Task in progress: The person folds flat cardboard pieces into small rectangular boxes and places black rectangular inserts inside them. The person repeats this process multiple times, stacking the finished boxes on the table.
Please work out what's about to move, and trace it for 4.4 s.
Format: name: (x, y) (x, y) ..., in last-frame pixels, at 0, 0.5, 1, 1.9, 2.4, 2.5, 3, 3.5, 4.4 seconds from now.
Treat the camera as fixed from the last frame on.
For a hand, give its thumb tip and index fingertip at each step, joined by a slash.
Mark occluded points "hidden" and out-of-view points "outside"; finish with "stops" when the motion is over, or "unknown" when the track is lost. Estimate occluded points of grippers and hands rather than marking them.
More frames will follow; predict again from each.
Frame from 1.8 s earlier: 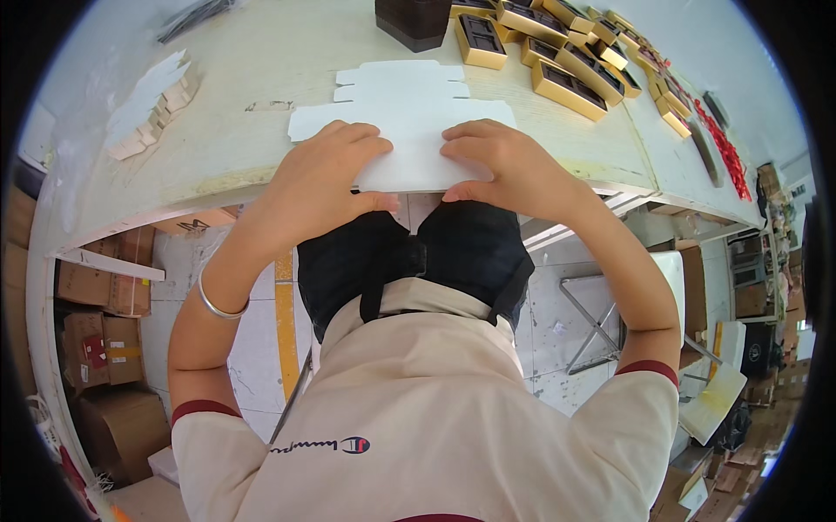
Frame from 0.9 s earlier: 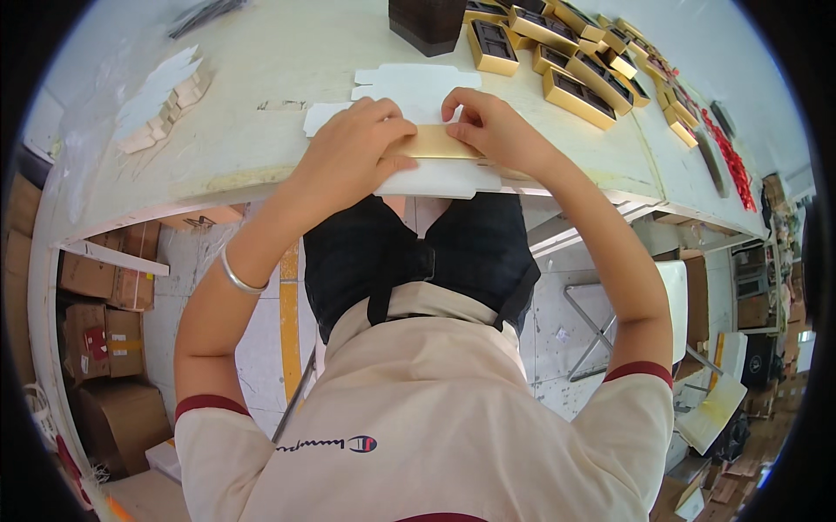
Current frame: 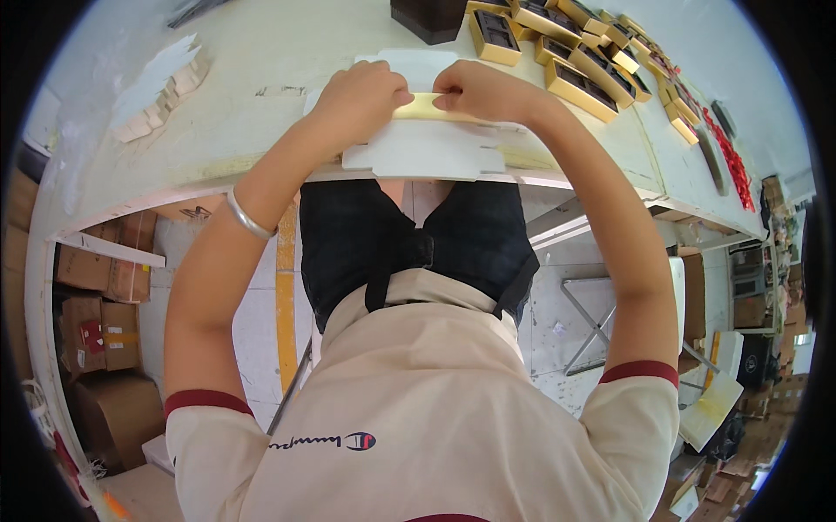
gold and white cardboard box: (418, 94) (435, 53) (415, 129) (413, 119) (394, 120) (402, 116) (412, 124) (414, 112) (408, 113)
left hand: (405, 96)/(392, 93) (389, 53)/(390, 67) (421, 105)/(408, 74) (398, 135)/(384, 137) (349, 79)/(350, 61) (352, 105)/(362, 82) (376, 158)/(404, 139) (413, 170)/(421, 140) (407, 115)/(403, 133)
right hand: (434, 101)/(440, 101) (412, 173)/(401, 117) (473, 172)/(467, 156) (438, 141)/(436, 132) (437, 138)/(428, 132) (467, 131)/(447, 122) (449, 164)/(439, 144) (417, 160)/(416, 131) (428, 150)/(424, 121)

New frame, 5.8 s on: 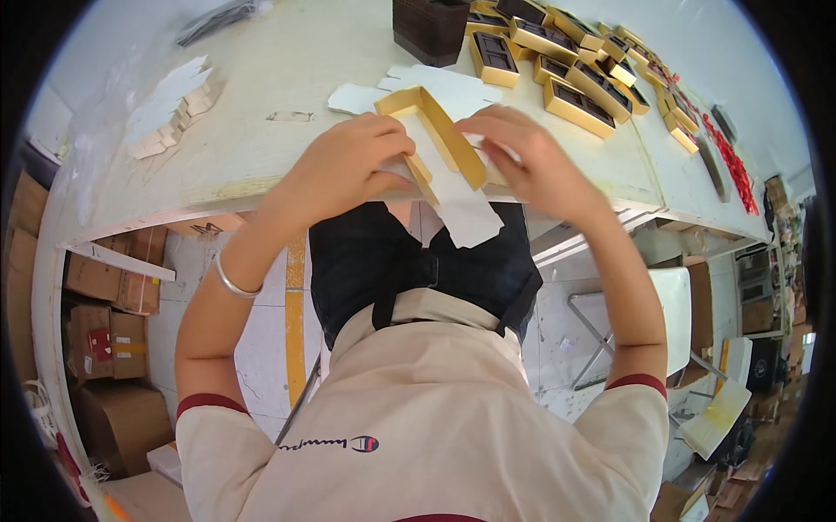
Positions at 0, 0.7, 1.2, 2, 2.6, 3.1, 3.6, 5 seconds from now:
gold and white cardboard box: (432, 149) (421, 131) (422, 131) (420, 132) (410, 129) (401, 127) (437, 137) (463, 136)
left hand: (399, 186)/(405, 153) (433, 192)/(421, 171) (438, 174)/(421, 170) (431, 177)/(418, 170) (388, 174)/(381, 138) (382, 158)/(373, 95) (415, 172)/(393, 108) (428, 157)/(418, 102)
right hand: (472, 162)/(451, 146) (436, 182)/(442, 173) (461, 199)/(450, 166) (440, 181)/(432, 167) (466, 148)/(463, 138) (456, 144)/(447, 135) (458, 26)/(458, 10) outside

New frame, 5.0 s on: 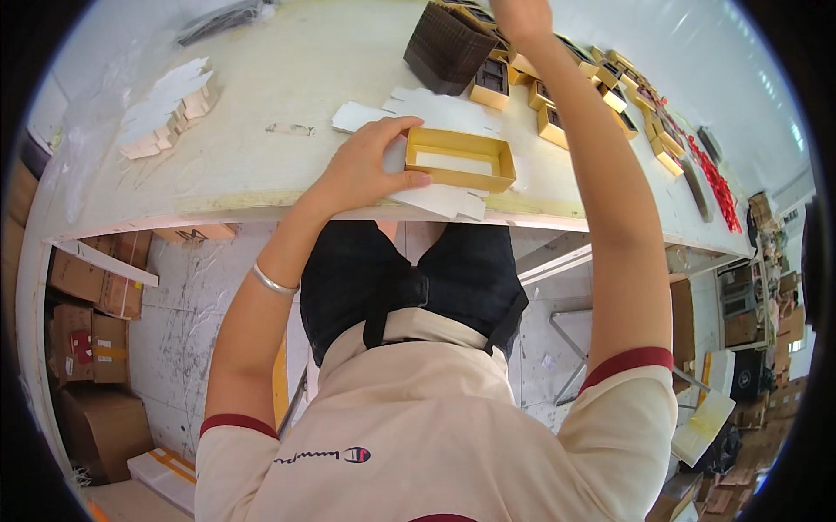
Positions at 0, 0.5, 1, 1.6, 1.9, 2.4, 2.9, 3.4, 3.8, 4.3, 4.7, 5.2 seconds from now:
gold and white cardboard box: (458, 159) (456, 158) (455, 163) (454, 173) (454, 173) (454, 173) (454, 173) (454, 173) (437, 145) (438, 150) (440, 155) (447, 158)
black plastic insert: hidden (511, 29) (531, 28) (556, 27) (546, 57) (500, 106) (509, 89) (513, 121) (474, 125) (459, 111) (463, 99) (461, 120)
left hand: (424, 179)/(416, 123) (422, 178)/(414, 123) (408, 179)/(419, 113) (315, 311)/(309, 299) (310, 347)/(296, 341) (316, 348)/(308, 347) (309, 299)/(304, 295) (349, 199)/(362, 171) (401, 157)/(428, 110) (406, 159)/(429, 106) (407, 162)/(430, 109) (408, 172)/(429, 110)
right hand: outside (515, 62)/(526, 51) (489, 49)/(489, 39) (565, 21)/(567, 21) (550, 93)/(551, 73) (509, 149)/(506, 137) (513, 127)/(515, 113) (527, 89)/(499, 96) (470, 85)/(464, 76) (480, 147)/(487, 95) (489, 147)/(488, 80) (493, 130)/(481, 129)

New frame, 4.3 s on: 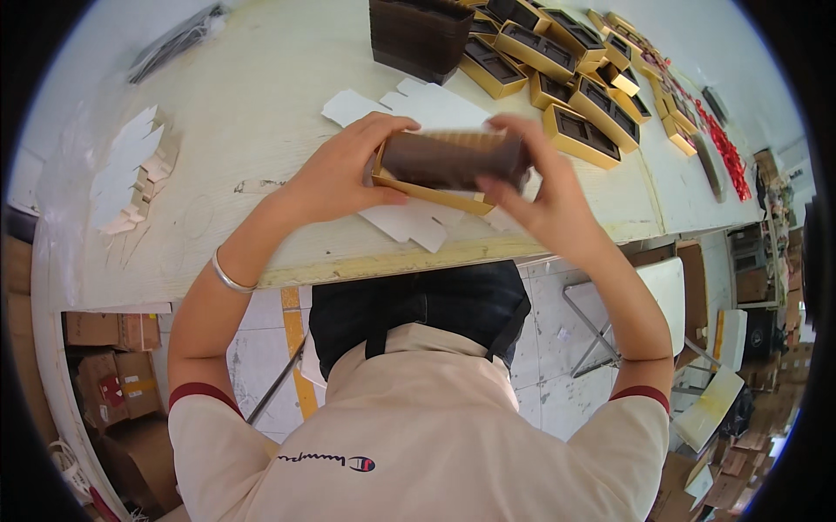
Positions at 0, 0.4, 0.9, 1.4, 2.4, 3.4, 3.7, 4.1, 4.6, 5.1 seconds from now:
gold and white cardboard box: (434, 183) (436, 187) (444, 190) (437, 190) (403, 167) (424, 191) (425, 194) (419, 186) (425, 190) (435, 184)
black plastic insert: (455, 161) (458, 143) (458, 160) (431, 158) (408, 150) (436, 173) (428, 168) (416, 161) (422, 166) (433, 158)
left hand: (398, 197)/(417, 131) (400, 200)/(419, 132) (403, 213)/(417, 137) (398, 210)/(419, 140) (417, 215)/(435, 142) (397, 200)/(409, 151) (414, 202)/(419, 152) (393, 215)/(413, 152) (395, 219)/(422, 163) (387, 161)/(397, 90)
right hand: (482, 188)/(487, 122) (493, 185)/(487, 100) (496, 158)/(482, 154) (497, 217)/(484, 171) (456, 209)/(440, 176) (449, 197)/(449, 167) (443, 198)/(439, 172) (473, 202)/(456, 180) (485, 207)/(463, 189) (492, 199)/(492, 174)

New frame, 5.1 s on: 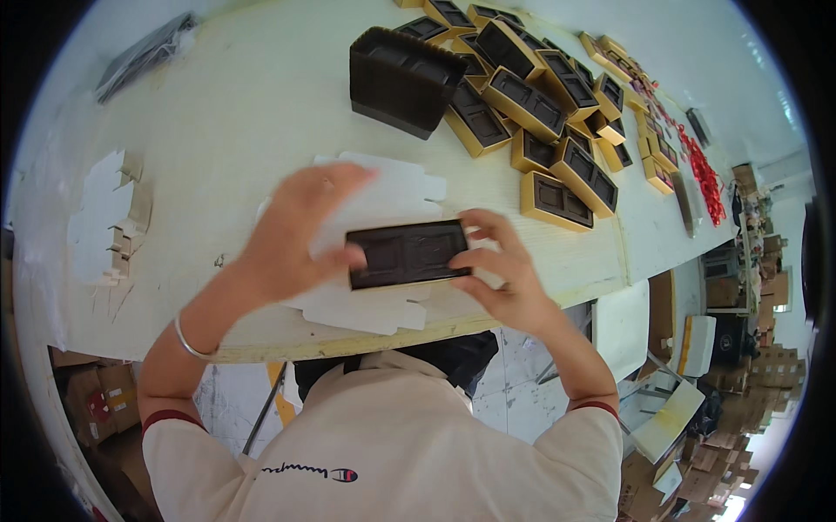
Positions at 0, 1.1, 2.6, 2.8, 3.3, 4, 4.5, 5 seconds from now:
gold and white cardboard box: (372, 238) (363, 205) (358, 192) (361, 182) (350, 219) (359, 263) (362, 253) (362, 228)
left hand: (362, 253)/(373, 179) (362, 256)/(359, 209) (350, 223)/(340, 214) (349, 203)/(338, 202) (353, 284)/(321, 200) (354, 246)/(360, 209) (338, 310)/(342, 294) (336, 266)/(337, 258)
right hand: (461, 278)/(463, 259) (427, 272)/(403, 241) (403, 220)/(395, 212) (391, 202)/(384, 190) (366, 265)/(383, 255) (385, 299)/(393, 291) (393, 308)/(379, 289) (394, 258)/(378, 248)

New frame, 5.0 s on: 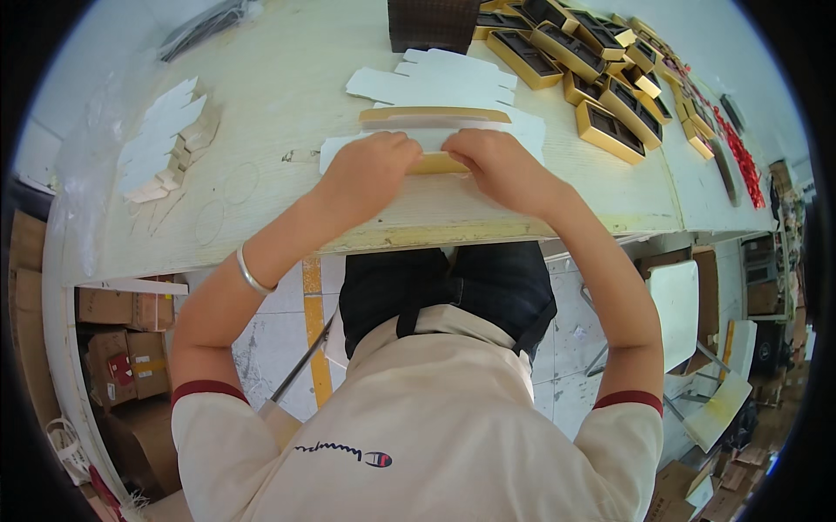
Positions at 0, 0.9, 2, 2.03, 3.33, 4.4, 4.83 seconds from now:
gold and white cardboard box: (434, 142) (442, 164) (439, 150) (436, 149) (435, 173) (433, 162) (435, 157)
left hand: (408, 171)/(409, 163) (406, 208)/(429, 181) (441, 194)/(426, 193) (438, 189)/(423, 191) (397, 206)/(416, 183) (436, 219)/(433, 212) (439, 188)/(431, 175)
right hand: (465, 167)/(450, 156) (466, 214)/(467, 202) (459, 209)/(462, 167) (458, 197)/(464, 158) (494, 203)/(468, 178) (467, 244)/(455, 217) (449, 213)/(454, 183)

